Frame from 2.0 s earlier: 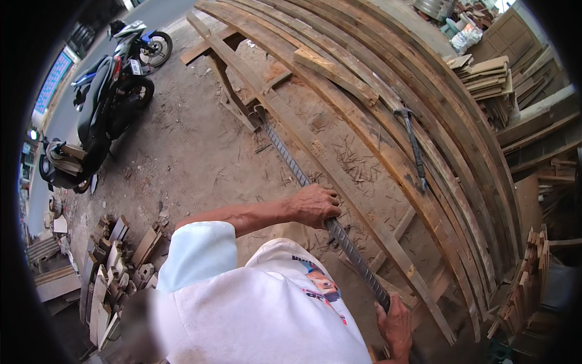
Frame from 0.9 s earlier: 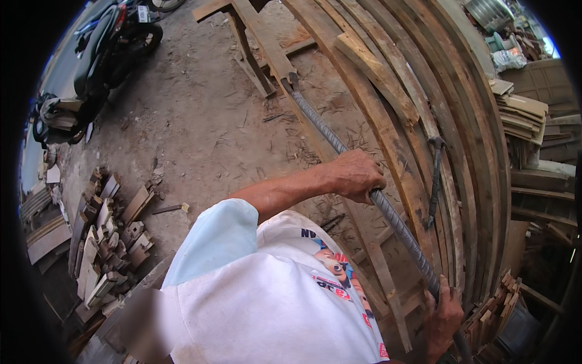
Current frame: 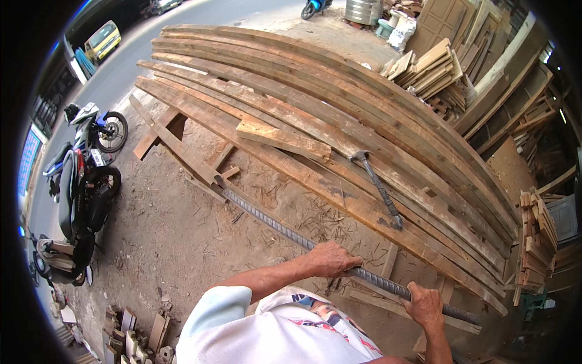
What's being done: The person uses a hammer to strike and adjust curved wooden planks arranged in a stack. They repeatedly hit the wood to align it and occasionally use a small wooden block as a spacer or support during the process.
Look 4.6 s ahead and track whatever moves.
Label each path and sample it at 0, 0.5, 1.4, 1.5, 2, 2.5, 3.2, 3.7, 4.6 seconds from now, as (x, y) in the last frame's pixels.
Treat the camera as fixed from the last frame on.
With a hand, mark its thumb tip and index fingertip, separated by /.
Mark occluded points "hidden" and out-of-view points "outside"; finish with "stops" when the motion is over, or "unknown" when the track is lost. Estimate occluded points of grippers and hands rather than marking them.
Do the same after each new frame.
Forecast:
ribbed steel crowbar: (323, 253) (303, 260) (326, 250) (329, 250) (323, 260) (320, 267) (300, 274) (295, 264) (313, 306)
left hand: (346, 271)/(351, 262) (342, 286)/(344, 275) (354, 275)/(363, 265) (354, 274)/(362, 264) (354, 284)/(357, 272) (345, 295)/(354, 276) (268, 246)/(283, 255) (270, 238)/(280, 253) (254, 267)/(269, 270)
right hand: (403, 305)/(415, 299) (385, 310)/(401, 305) (383, 292)/(397, 288) (385, 292)/(400, 287) (383, 302)/(394, 293) (371, 304)/(378, 284) (351, 325)/(358, 318) (348, 312)/(353, 307) (363, 341)/(368, 334)

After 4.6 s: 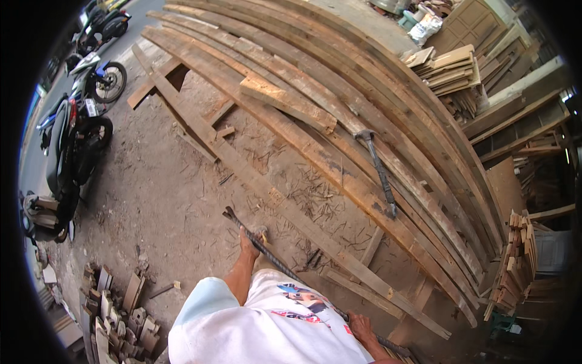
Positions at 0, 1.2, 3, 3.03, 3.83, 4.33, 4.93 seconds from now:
ribbed steel crowbar: (296, 278) (312, 300) (328, 230) (333, 231) (315, 236) (313, 228) (309, 216)
left hand: (239, 226)/(254, 231) (283, 264)/(291, 268) (352, 255)/(352, 248) (351, 256)/(351, 248) (335, 276)/(352, 260) (339, 260)/(358, 240) (228, 124)/(218, 113)
right hand: (343, 323)/(349, 317) (361, 352)/(367, 348) (410, 305)/(429, 302) (403, 302)/(422, 299) (369, 300)/(385, 299) (373, 288)/(380, 283) (374, 283)/(378, 278)

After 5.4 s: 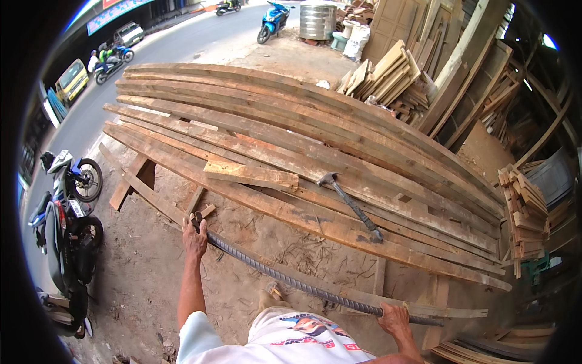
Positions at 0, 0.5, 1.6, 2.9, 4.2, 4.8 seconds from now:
ribbed steel crowbar: (300, 285) (295, 290) (272, 291) (271, 298) (141, 200) (147, 200)
left hand: (203, 221)/(191, 214) (207, 219)/(198, 217) (200, 229)/(188, 223) (253, 239)/(251, 221) (144, 196)/(138, 197) (150, 202)/(149, 193)
right hand: (378, 316)/(381, 311) (369, 321)/(372, 316) (354, 330)/(358, 328) (322, 346)/(326, 346) (156, 220)/(157, 198) (172, 229)/(177, 215)

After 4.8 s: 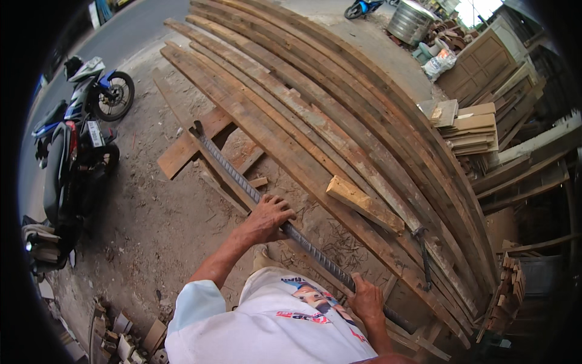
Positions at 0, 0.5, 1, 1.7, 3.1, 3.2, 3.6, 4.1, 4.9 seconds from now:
ribbed steel crowbar: (286, 227) (312, 235) (314, 238) (305, 231) (332, 249) (338, 254) (347, 283) (388, 305) (358, 327)
left hand: (286, 229)/(291, 217) (344, 273)/(348, 268) (340, 273)/(357, 265) (333, 267)/(350, 256) (320, 214)/(319, 220) (330, 226)/(328, 231) (371, 271)/(370, 242) (420, 274)/(418, 263) (390, 316)/(387, 311)
right hand: (347, 289)/(356, 276) (356, 298)/(367, 284) (355, 289)/(364, 271) (342, 282)/(352, 262) (344, 277)/(350, 273) (348, 279)/(352, 275) (356, 297)/(359, 295) (363, 323)/(364, 322) (355, 350)/(355, 349)

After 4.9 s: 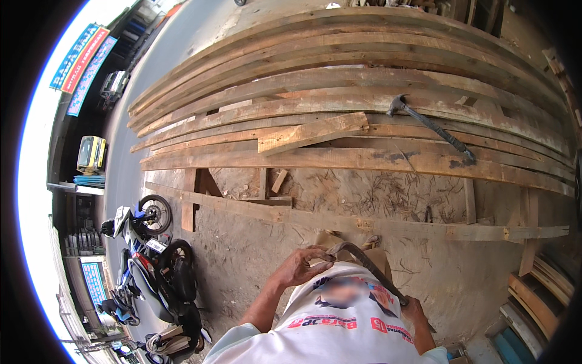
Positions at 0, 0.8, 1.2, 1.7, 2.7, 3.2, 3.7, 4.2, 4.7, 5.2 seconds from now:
ribbed steel crowbar: (380, 278) (401, 285) (422, 287) (435, 280) (495, 245) (499, 256) (448, 235) stops
wide brown plank with white stains: (377, 78) (377, 78) (377, 78) (377, 78) (377, 78) (377, 78) (377, 78) (377, 78) (377, 78) (365, 88)
left hand: (330, 267)/(330, 261) (324, 266)/(321, 252) (316, 247)/(314, 242) (316, 218)/(314, 218) (400, 265)/(388, 262) (408, 276)/(389, 272) (329, 166)/(319, 144) (311, 142)/(311, 118) (325, 75)/(312, 78) (308, 73)/(308, 85)
right hand: (400, 303)/(403, 302) (403, 306)/(409, 304) (420, 297)/(422, 297) (434, 282)/(435, 284) (500, 241)/(499, 241) (489, 255)/(490, 256) (435, 283)/(433, 288) (416, 192)/(418, 199) (416, 77)/(415, 61) (420, 94)/(416, 79)

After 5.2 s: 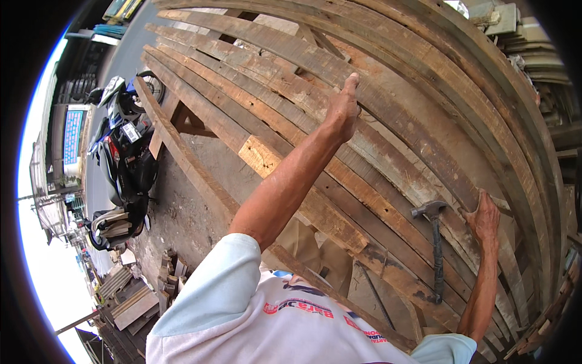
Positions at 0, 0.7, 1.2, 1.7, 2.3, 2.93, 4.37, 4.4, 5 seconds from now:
long narrow plank with nail holes: (286, 258) (286, 258) (286, 258) (286, 258) (286, 258) (286, 258) (273, 252) (271, 254) (316, 249)
wide brown plank with white stains: (418, 138) (372, 181) (386, 180) (434, 139) (430, 121) (436, 128) (428, 101) stops
left hand: (354, 76)/(345, 82) (259, 107)/(296, 95) (265, 104)/(303, 93) (366, 80)/(365, 76) (357, 58)/(353, 60) (350, 48)/(350, 58) (216, 215)/(223, 211) (214, 217)/(222, 214) (251, 189)/(259, 181)
right hand: (465, 211)/(480, 192) (449, 305)/(477, 300) (448, 321)/(476, 320) (495, 215)/(518, 201) (488, 191)/(503, 180) (486, 197)/(501, 189) (317, 330)/(333, 314) (315, 332)/(330, 318) (356, 307)/(375, 298)

